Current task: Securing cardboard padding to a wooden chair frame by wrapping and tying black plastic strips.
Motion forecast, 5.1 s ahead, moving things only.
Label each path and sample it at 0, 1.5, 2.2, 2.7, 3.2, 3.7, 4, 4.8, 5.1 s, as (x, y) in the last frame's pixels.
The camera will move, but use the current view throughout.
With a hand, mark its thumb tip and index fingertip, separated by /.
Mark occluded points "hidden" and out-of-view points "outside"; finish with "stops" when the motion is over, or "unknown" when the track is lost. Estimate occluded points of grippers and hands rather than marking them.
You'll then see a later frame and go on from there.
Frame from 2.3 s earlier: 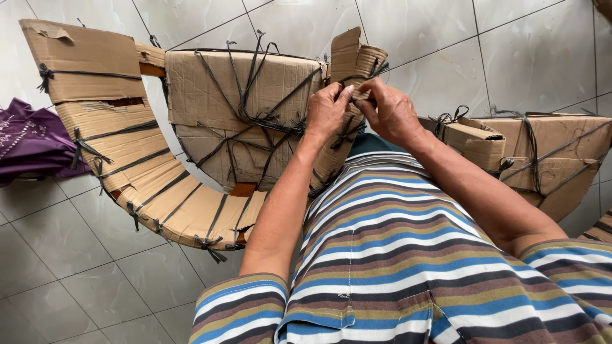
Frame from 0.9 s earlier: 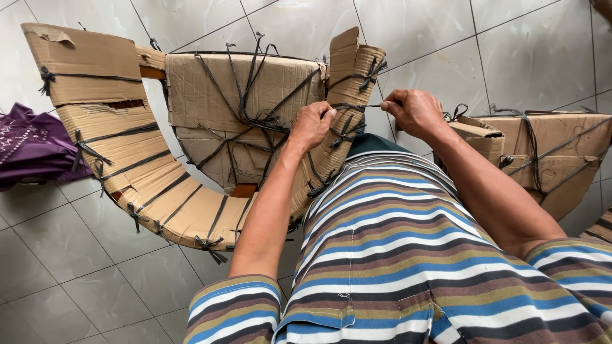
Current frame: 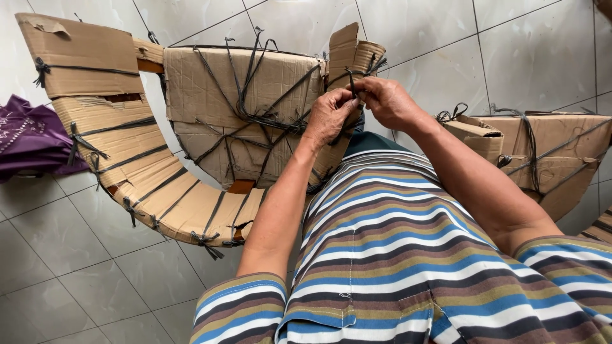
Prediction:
black plastic strip: (352, 88) (350, 97) (354, 99) (357, 105) (352, 95) (346, 86) stops
black plastic strip: (254, 73) (254, 73) (254, 73) (254, 73) (254, 73) (254, 73) (254, 73) (234, 106) (232, 112)
left hand: (363, 99)/(361, 98) (346, 104)/(346, 79) (350, 104)/(348, 103) (342, 114)/(342, 111) (280, 179)/(285, 181) (287, 159)/(287, 160) (264, 136)/(263, 135) (230, 110)/(231, 108) (226, 122)/(223, 117)
right hand: (359, 94)/(349, 86) (357, 99)/(353, 97) (355, 97)/(354, 98) (376, 93)/(376, 96) (321, 98)/(322, 81) (319, 97)/(323, 84) (323, 92)/(325, 80) stops

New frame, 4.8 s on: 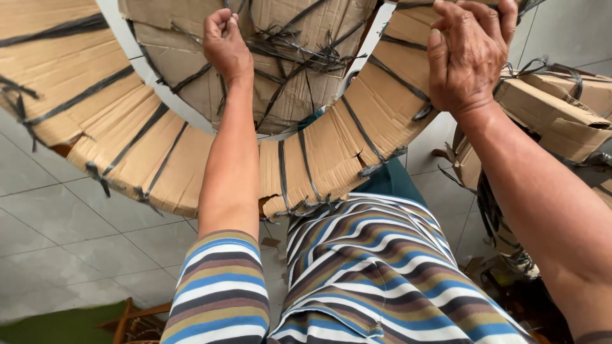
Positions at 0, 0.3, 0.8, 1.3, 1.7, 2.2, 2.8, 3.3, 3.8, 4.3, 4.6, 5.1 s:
black plastic strip: (232, 11) (230, 22) (249, 1) (249, 1) (249, 1) (237, 17) (328, 76) (440, 161) (396, 152) (336, 80) (339, 75) (416, 133)
left hand: (228, 19)/(230, 16) (232, 48)/(226, 39) (232, 116)/(235, 111) (217, 72)/(220, 71) (234, 54)/(213, 43) (232, 58)/(224, 51) (314, 165)/(316, 151) (356, 175)/(353, 172) (325, 110)/(322, 102) (344, 77)/(340, 84) (334, 57)/(340, 64) (375, 103)/(376, 106)
right hand: (435, 35)/(433, 7) (435, 36)/(434, 13) (426, 36)/(431, 8) (430, 38)/(436, 5) (432, 28)/(437, 2) (432, 32)/(428, 10) (385, 97)/(387, 71) (576, 137)/(561, 135) (428, 129)/(428, 127) (368, 105)/(363, 104) (373, 114)/(369, 111) (435, 149)/(428, 150)

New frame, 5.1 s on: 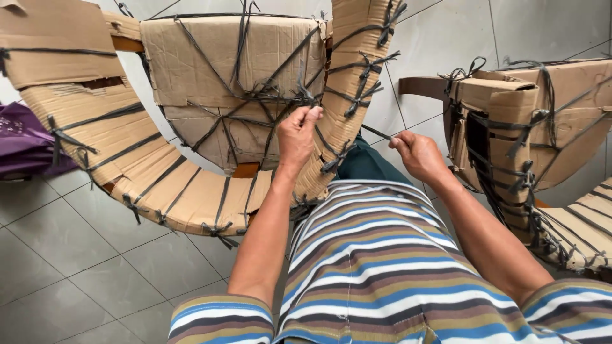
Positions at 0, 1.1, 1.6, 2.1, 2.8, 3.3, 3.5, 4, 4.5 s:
black plastic strip: (371, 131) (353, 119) (342, 121) (344, 121) (363, 128) (359, 126) (357, 118) (349, 114) (348, 111)
left hand: (317, 107)/(321, 111) (354, 126)/(354, 132) (341, 117)/(344, 128) (341, 130)/(337, 126) (341, 133)/(339, 135) (363, 130)/(365, 126) (360, 127)/(358, 128) (354, 121)/(354, 118) (353, 130)/(345, 107)
right hand: (393, 141)/(391, 145) (359, 121)/(362, 121) (344, 132)/(343, 126) (349, 125)/(347, 124) (389, 135)/(390, 140) (365, 129)/(368, 132) (379, 115)/(372, 108) (363, 121)/(357, 119) (358, 119)/(358, 114)

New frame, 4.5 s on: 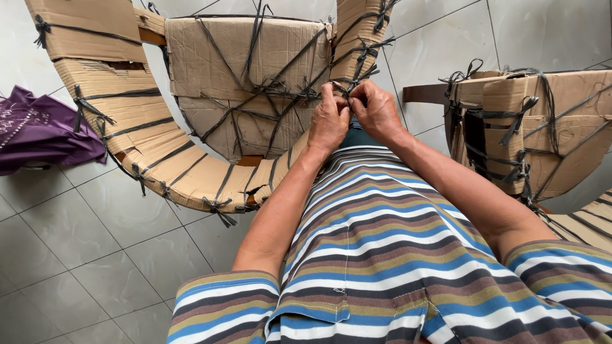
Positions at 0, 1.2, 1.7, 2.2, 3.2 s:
black plastic strip: (344, 94) (344, 99) (346, 103) (351, 106) (345, 80)
left hand: (347, 110)/(339, 86) (342, 109)/(341, 101) (348, 111)/(344, 105) (340, 113)/(339, 110) (250, 101)/(253, 104)
right hand: (352, 99)/(352, 94) (352, 105)/(353, 104) (350, 99)/(351, 105) (364, 97)/(367, 100) (380, 50)/(411, 52)

